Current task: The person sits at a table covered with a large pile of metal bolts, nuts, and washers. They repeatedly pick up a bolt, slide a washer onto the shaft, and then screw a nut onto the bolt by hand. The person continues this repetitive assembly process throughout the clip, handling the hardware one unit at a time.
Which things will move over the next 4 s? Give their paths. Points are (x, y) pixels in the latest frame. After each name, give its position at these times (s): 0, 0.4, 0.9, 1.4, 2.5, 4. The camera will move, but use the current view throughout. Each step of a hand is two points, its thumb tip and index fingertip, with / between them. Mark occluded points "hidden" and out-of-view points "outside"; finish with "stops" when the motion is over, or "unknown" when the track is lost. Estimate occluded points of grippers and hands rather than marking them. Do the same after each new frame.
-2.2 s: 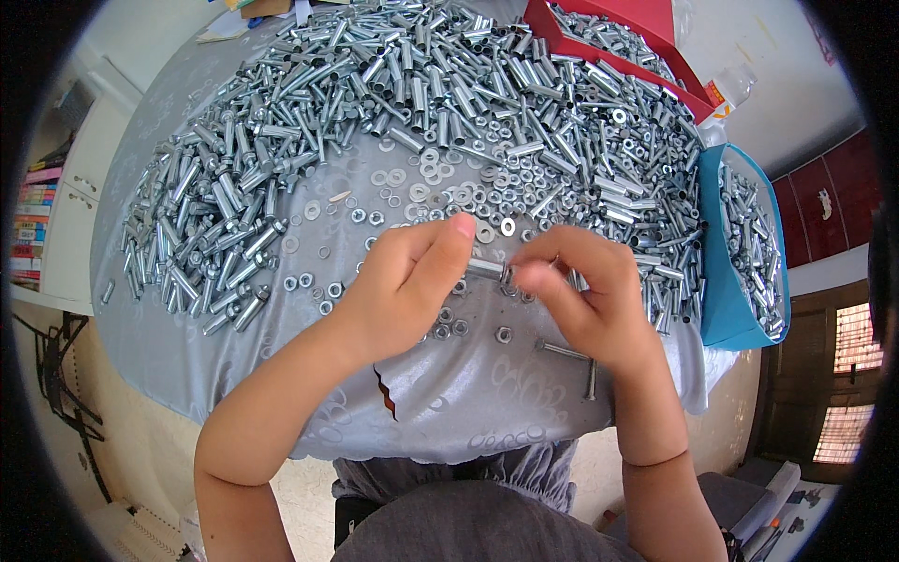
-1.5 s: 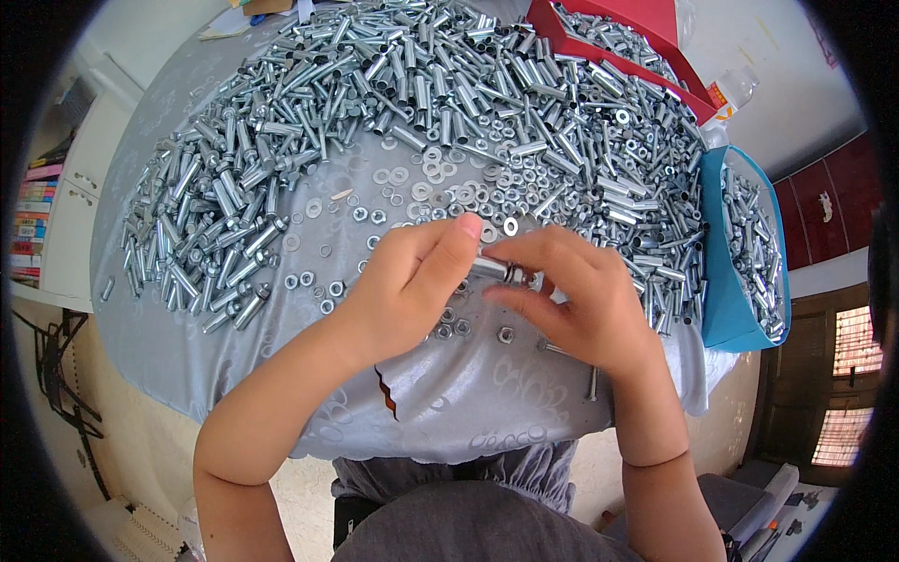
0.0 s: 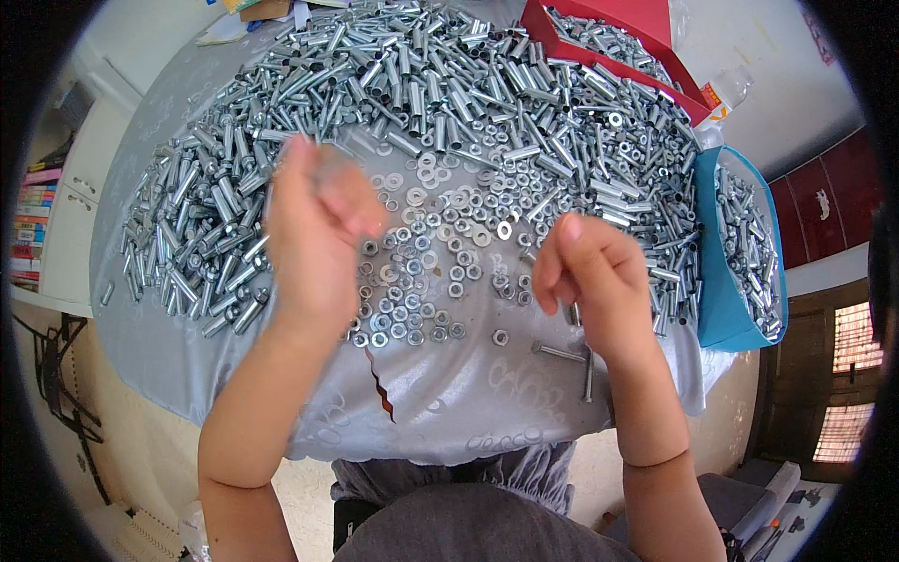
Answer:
left hand: (303, 142)/(335, 193) (215, 126)/(241, 159) (493, 284)/(484, 276) (524, 319)/(523, 299) (541, 269)/(548, 256) (501, 294)/(482, 245)
right hand: (564, 215)/(549, 285) (622, 178)/(600, 231) (682, 158)/(663, 189) (627, 187)/(636, 199) (599, 197)/(611, 180) (483, 313)/(469, 265)

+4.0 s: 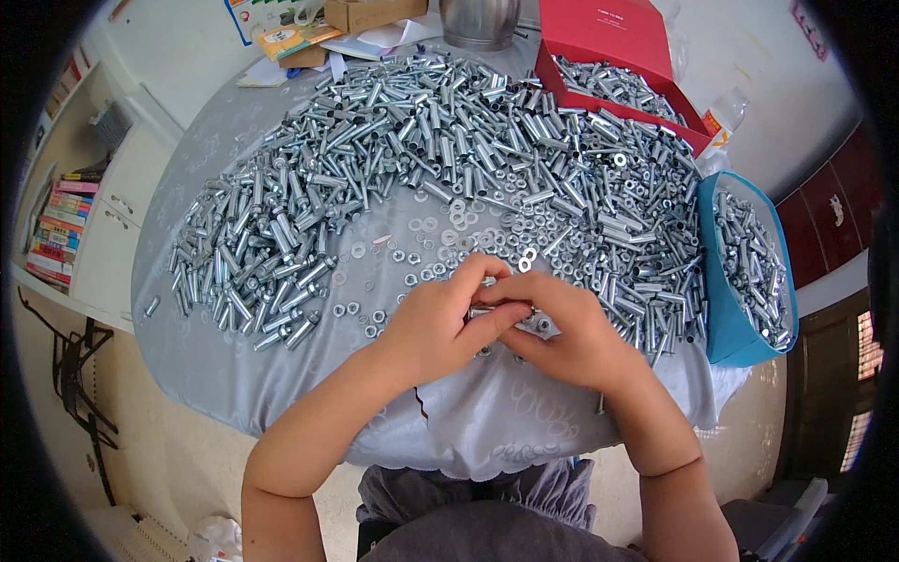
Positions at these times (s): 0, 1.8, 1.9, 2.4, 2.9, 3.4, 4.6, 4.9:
steel bolt with sleeve: (485, 303) (476, 285) (478, 286) (487, 314) (483, 303) (393, 234) (427, 252) (464, 274)
flat steel washer: hidden hidden hidden hidden hidden hidden (479, 290) (497, 277)
left hand: (519, 316)/(503, 276) (468, 258)/(447, 302) (467, 259)/(446, 303) (482, 280)/(460, 320) (474, 265)/(454, 320) (381, 192)/(380, 265) (418, 210)/(414, 275) (448, 235)/(437, 301)
right hand: (504, 332)/(492, 291) (527, 280)/(526, 266) (522, 296)/(516, 281) (514, 317)/(518, 295) (501, 314)/(506, 290) (488, 304)/(467, 278) (489, 300)/(492, 287) (504, 283)/(499, 275)

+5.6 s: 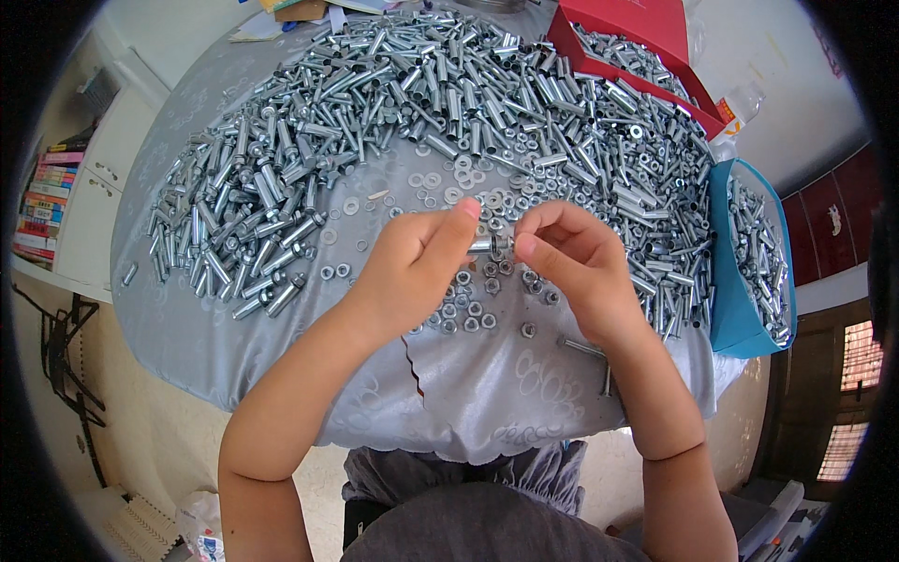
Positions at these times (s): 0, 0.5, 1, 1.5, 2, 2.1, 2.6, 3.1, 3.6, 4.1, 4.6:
steel bolt with sleeve: (478, 247) (482, 254) (487, 262) (491, 265) (493, 265) (489, 261) (494, 264) (495, 269) (504, 284) stops
flat steel washer: (503, 249) (498, 254) (502, 262) (505, 266) (506, 265) (503, 261) (506, 265) (509, 270) (516, 287) (518, 292) hidden
steel hex nut: (528, 330) (528, 330) (528, 330) (522, 332) (527, 268) (525, 268) (519, 262) (520, 271) (526, 289) (527, 294) hidden
right hand: (524, 245)/(516, 233) (501, 273)/(510, 253) (517, 311)/(540, 275) (537, 339)/(539, 320) (531, 285)/(541, 255) (526, 286)/(534, 253) (515, 276)/(513, 262) (509, 298)/(521, 261) (514, 308)/(520, 277) (510, 316)/(524, 271) (517, 305)/(519, 279)

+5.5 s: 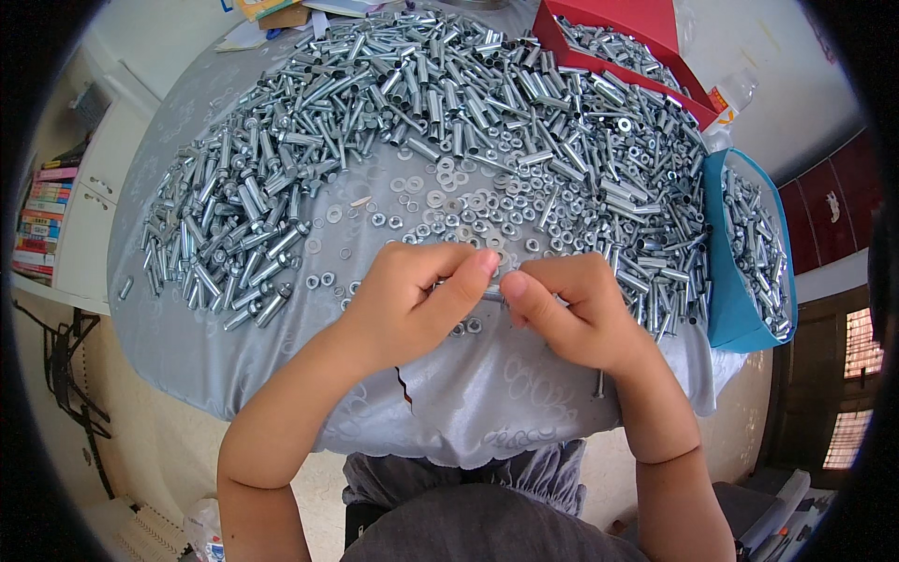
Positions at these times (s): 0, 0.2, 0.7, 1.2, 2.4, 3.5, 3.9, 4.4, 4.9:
steel bolt with sleeve: (490, 292) (489, 280) (477, 274) (488, 295) hidden hidden hidden hidden hidden
left hand: (489, 262)/(473, 287) (485, 248)/(475, 285) (463, 236)/(462, 269) (474, 258)/(460, 292) (466, 265)/(462, 207) (471, 250)/(473, 209) (472, 250)/(471, 211) unknown
right hand: (505, 288)/(524, 313) (504, 270)/(519, 313) (488, 306)/(515, 287) (487, 316)/(507, 305) (608, 196)/(618, 205) (616, 217)/(622, 182) (586, 217)/(573, 186) (540, 224)/(535, 198) (554, 225)/(544, 209)

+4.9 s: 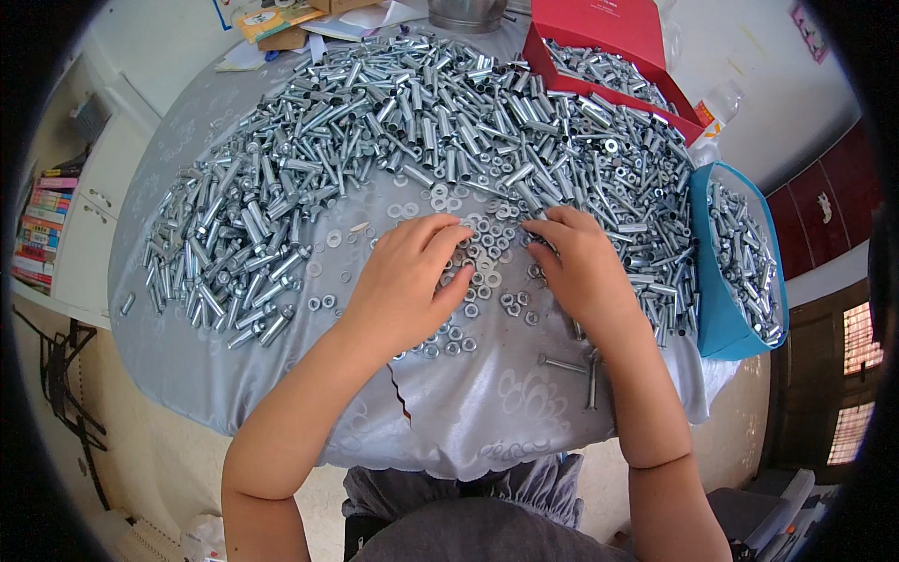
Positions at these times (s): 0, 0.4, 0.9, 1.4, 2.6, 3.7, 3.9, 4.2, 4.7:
steel sleeve tube: hidden hidden hidden (483, 252) (479, 253) (392, 230) stops
steel sleeve tube: hidden hidden hidden (500, 266) (502, 267) (496, 266) (496, 266) (521, 234) (522, 265)
long steel bolt: hidden hidden hidden (490, 277) (490, 277) (493, 278) (491, 277) (496, 262) (424, 265)
right hand: (543, 246)/(533, 232) (545, 242)/(536, 236) (553, 234)/(545, 221) (525, 293)/(509, 280) (526, 295)/(507, 282) (516, 294)/(505, 281) (516, 292)/(505, 280) (526, 280)/(525, 256) (528, 285)/(523, 256)

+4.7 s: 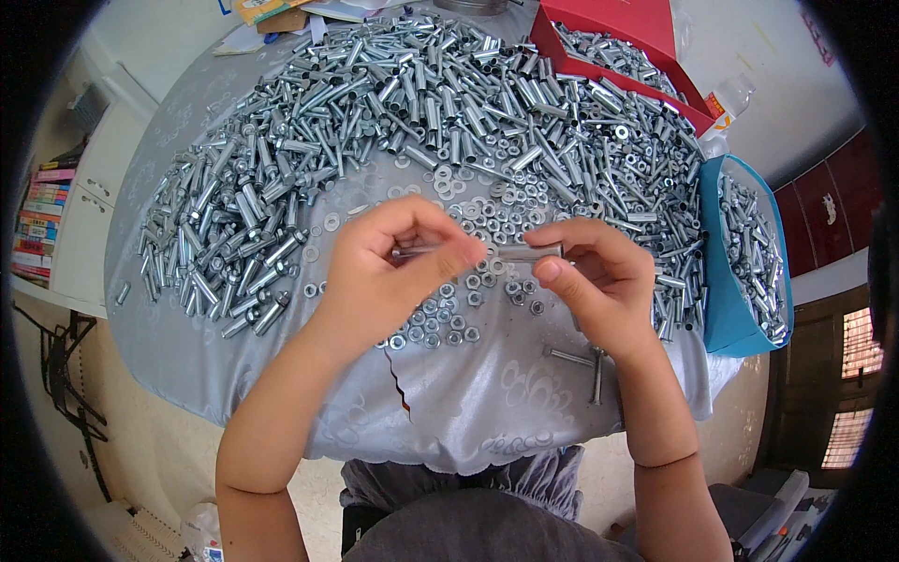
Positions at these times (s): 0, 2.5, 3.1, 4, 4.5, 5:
steel sleeve tube: (531, 253) (434, 266) (436, 267) hidden hidden hidden
long steel bolt: (427, 250) (456, 265) (456, 266) hidden hidden hidden
left hand: (472, 244)/(456, 245) (490, 259)/(479, 258) (490, 256)/(470, 262) (424, 200)/(430, 229) (429, 205)/(432, 233) (434, 207)/(438, 233)
right hand: (537, 273)/(531, 242) (520, 267)/(511, 250) (507, 281)/(505, 262) (485, 308)/(482, 287) (476, 312)/(457, 287) (475, 310)/(474, 293)

